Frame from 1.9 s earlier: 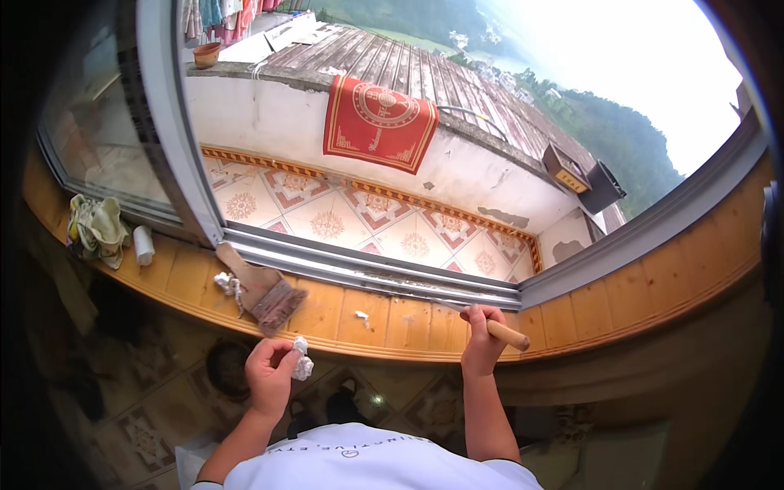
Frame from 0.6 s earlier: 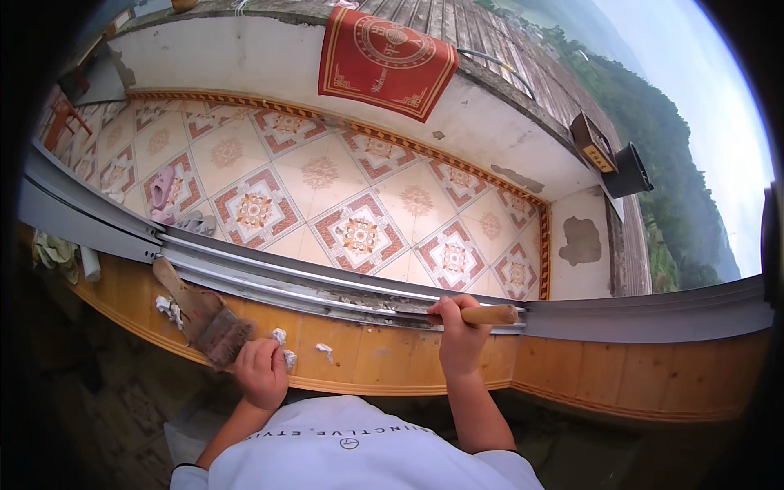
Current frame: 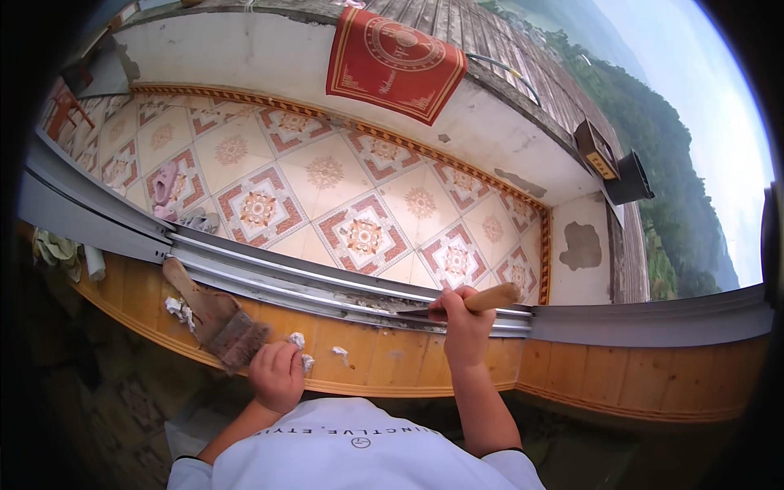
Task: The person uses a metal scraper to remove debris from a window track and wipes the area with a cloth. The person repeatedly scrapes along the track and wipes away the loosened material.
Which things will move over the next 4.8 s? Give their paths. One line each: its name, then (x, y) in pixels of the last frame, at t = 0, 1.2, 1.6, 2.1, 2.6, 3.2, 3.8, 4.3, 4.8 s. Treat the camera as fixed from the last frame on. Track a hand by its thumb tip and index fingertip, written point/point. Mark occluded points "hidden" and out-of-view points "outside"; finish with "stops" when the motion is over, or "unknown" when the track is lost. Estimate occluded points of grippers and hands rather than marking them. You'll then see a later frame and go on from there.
metal scraper with wooden handle: (458, 306) (463, 344) (451, 352) (434, 350) (430, 354) (431, 351) (426, 349) stops
right hand: (447, 291)/(442, 303) (458, 329)/(450, 335) (450, 344)/(444, 351) (425, 342)/(426, 347) (446, 342)/(467, 319) (424, 373)/(438, 340) (420, 370)/(435, 341) (417, 373)/(434, 343) (413, 377)/(431, 346)

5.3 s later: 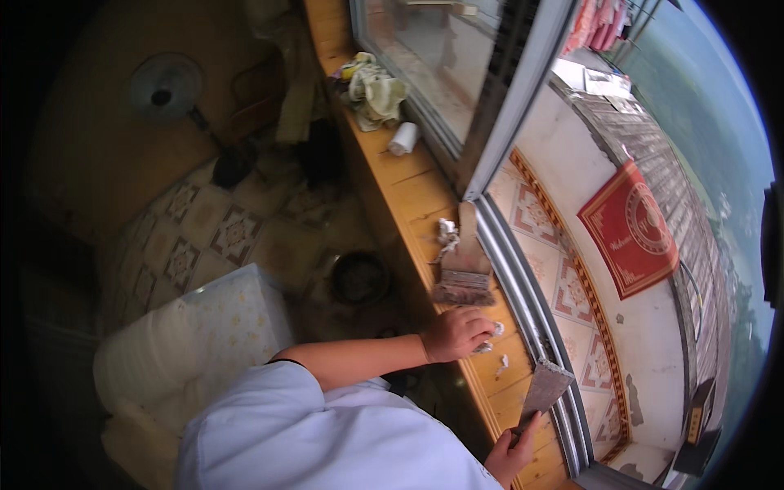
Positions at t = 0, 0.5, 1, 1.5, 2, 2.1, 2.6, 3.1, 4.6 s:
metal scraper with wooden handle: (533, 407) (445, 360) (364, 304) (342, 300) (512, 421) (538, 440) (578, 445) (562, 411) (535, 399)
crumpled white tissue: (491, 337) (350, 300) (275, 305) (285, 286) (405, 302) (437, 319) (481, 340) stops
left hand: (491, 335)/(491, 330) (346, 293)/(344, 291) (271, 299)/(269, 297) (279, 278)/(280, 276) (404, 293)/(402, 289) (437, 311)/(435, 307) (478, 334)/(482, 332) (475, 349)/(482, 346) (481, 340)/(484, 338)
right hand: (508, 434)/(539, 414) (438, 392)/(456, 355) (363, 326)/(369, 304) (347, 327)/(353, 301) (477, 458)/(508, 435) (507, 470)/(533, 451) (571, 469)/(572, 454) (553, 435)/(554, 424) (511, 412)/(534, 401)

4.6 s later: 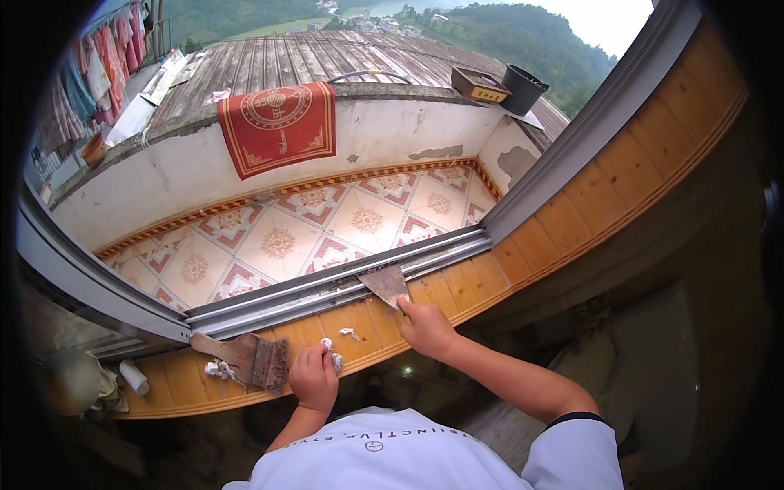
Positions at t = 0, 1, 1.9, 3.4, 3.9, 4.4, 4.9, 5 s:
metal scraper with wooden handle: (396, 299) (403, 301) (440, 269) (462, 257) (470, 264) (496, 284) (504, 301) (504, 302)
crumpled white tissue: (332, 354) (330, 354) (310, 295) (324, 291) (356, 280) (422, 256) (452, 234) (447, 238)
left hand: (327, 353)/(325, 351) (325, 354)/(323, 352) (309, 299)/(307, 297) (320, 305)/(325, 296) (353, 293)/(357, 289) (412, 264)/(420, 256) (451, 249)/(448, 250) (446, 253)/(445, 253)
right hand: (405, 325)/(398, 299) (419, 326)/(409, 305) (460, 286)/(447, 275) (485, 265)/(469, 249) (496, 275)/(481, 261) (521, 303)/(509, 286) (524, 322)/(516, 304) (524, 322)/(516, 305)

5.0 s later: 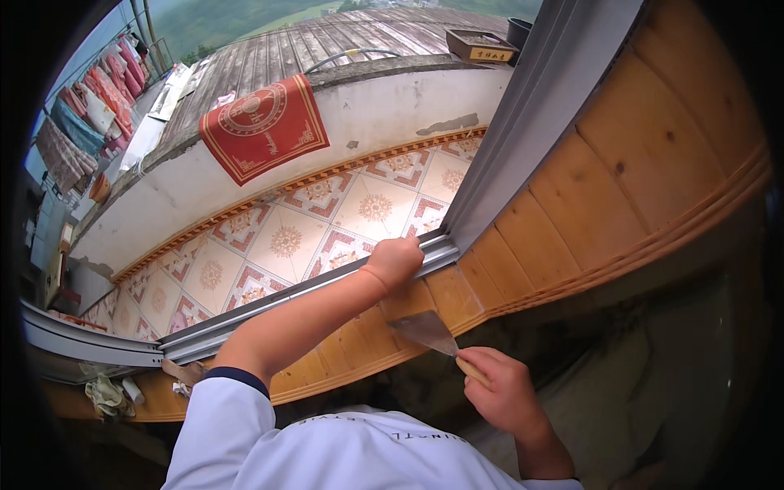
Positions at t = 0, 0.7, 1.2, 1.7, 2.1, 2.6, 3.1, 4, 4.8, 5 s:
metal scraper with wooden handle: (448, 348) (442, 357) (441, 358) (441, 354) (438, 348) (360, 322) (311, 304) (315, 336) (330, 326) (331, 327)
crumpled white tissue: (409, 245) (354, 285) (375, 271) (341, 288) (312, 303) (276, 320) (262, 354) (266, 368) (271, 383) (271, 384)
left hand: (409, 264)/(409, 263) (337, 296)/(340, 293) (368, 278)/(370, 274) (363, 283)/(366, 283) (319, 300)/(323, 300) (271, 313)/(273, 311) (252, 347)/(252, 342) (259, 362)/(259, 357) (264, 378)/(264, 374) (263, 379)/(262, 374)
right hand: (473, 378)/(466, 353) (469, 393)/(462, 368) (469, 391)/(462, 366) (470, 386)/(462, 363) (467, 380)/(459, 358) (393, 341)/(378, 320) (326, 311)/(328, 305) (333, 365)/(324, 352) (340, 355)/(340, 325) (338, 353)/(340, 327)

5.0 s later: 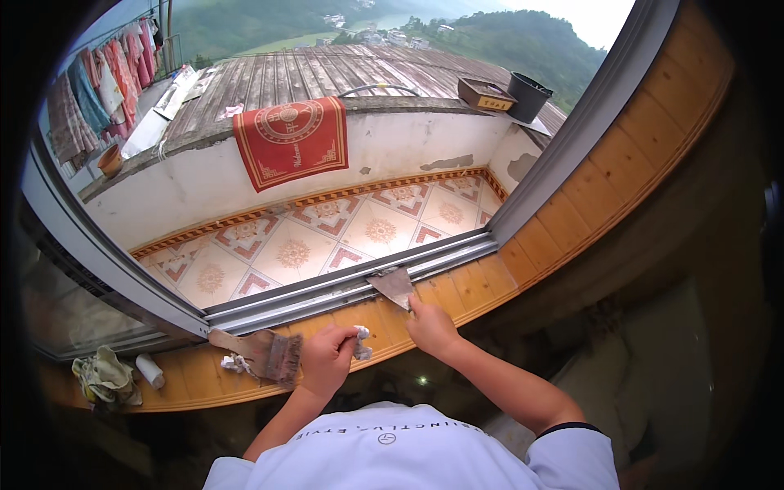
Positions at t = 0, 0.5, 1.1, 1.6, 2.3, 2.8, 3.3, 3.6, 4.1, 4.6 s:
metal scraper with wooden handle: (404, 299) (409, 306) (416, 304) (366, 347) (309, 443) (310, 430) (318, 455) (401, 369) (449, 280) (418, 274)
crumpled white tissue: (363, 343) (358, 340) (370, 344) (326, 420) outside outside outside (286, 443) (335, 370) (344, 355)
left hand: (353, 339)/(354, 334) (348, 335)/(348, 330) (359, 342)/(359, 332) (316, 421)/(316, 414) outside outside outside/(260, 488) (277, 442)/(275, 437) (323, 368)/(322, 362) (334, 353)/(334, 347)
right hand: (413, 320)/(409, 300) (420, 331)/(418, 308) (434, 335)/(427, 308) (404, 365)/(380, 344) (332, 447)/(309, 439) (324, 435)/(313, 425) (354, 461)/(326, 444) (432, 400)/(419, 368) (472, 292)/(459, 284) (439, 285)/(428, 279)

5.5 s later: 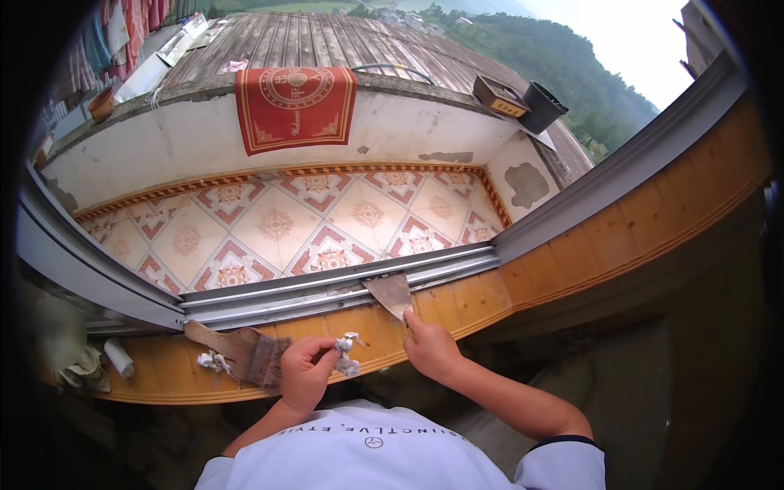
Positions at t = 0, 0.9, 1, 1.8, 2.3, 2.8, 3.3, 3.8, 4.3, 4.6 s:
metal scraper with wooden handle: (401, 309) (401, 308) (402, 308) (389, 312) (387, 318) (385, 324) (386, 335) (373, 369) (312, 433) (278, 424)
crumpled white tissue: (348, 355) (351, 350) (350, 347) (364, 278) (362, 275) (369, 285) (361, 309) (313, 384) (251, 479) outside
left hand: (338, 352)/(339, 348) (340, 346)/(340, 339) (340, 341)/(339, 334) (363, 272)/(364, 273) (362, 271)/(363, 272) (368, 282)/(369, 281) (357, 297)/(359, 292) (303, 377)/(304, 368) (243, 479)/(241, 472) outside
right hand: (409, 337)/(407, 314) (411, 335)/(408, 320) (410, 335)/(407, 320) (398, 335)/(394, 324) unknown

